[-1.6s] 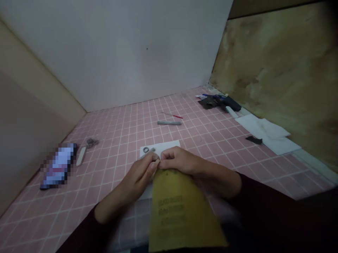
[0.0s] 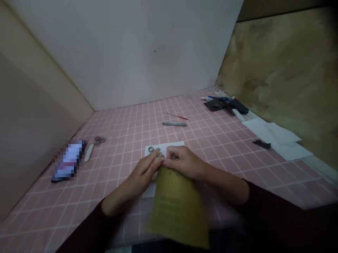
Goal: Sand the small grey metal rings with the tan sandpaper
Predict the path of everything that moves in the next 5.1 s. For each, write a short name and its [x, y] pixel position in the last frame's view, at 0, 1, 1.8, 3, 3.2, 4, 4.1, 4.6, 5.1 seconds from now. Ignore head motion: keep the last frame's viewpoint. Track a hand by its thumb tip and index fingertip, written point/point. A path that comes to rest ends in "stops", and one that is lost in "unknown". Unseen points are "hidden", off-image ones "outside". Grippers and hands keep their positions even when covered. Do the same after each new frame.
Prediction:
tan sandpaper sheet: [177, 205] [181, 210] [183, 208] [187, 210] [179, 199] [194, 201] [195, 204] [176, 199] [173, 203]
small grey metal ring: [161, 155] [159, 156] [158, 155] [160, 156] [160, 156] [155, 151] [155, 152] [158, 154] [156, 150]
left hand: [161, 158]/[161, 167] [160, 158]/[159, 168] [159, 157]/[159, 168] [161, 159]/[160, 169] [161, 158]/[161, 168] [162, 162]/[164, 161] [162, 162]/[164, 161] [163, 159]/[162, 166] [161, 156]/[162, 161]
right hand: [161, 164]/[171, 163] [159, 166]/[170, 165] [158, 165]/[169, 165] [160, 166]/[170, 165] [163, 163]/[171, 162] [162, 160]/[162, 162] [161, 161]/[161, 163] [164, 160]/[173, 162] [162, 162]/[168, 162]

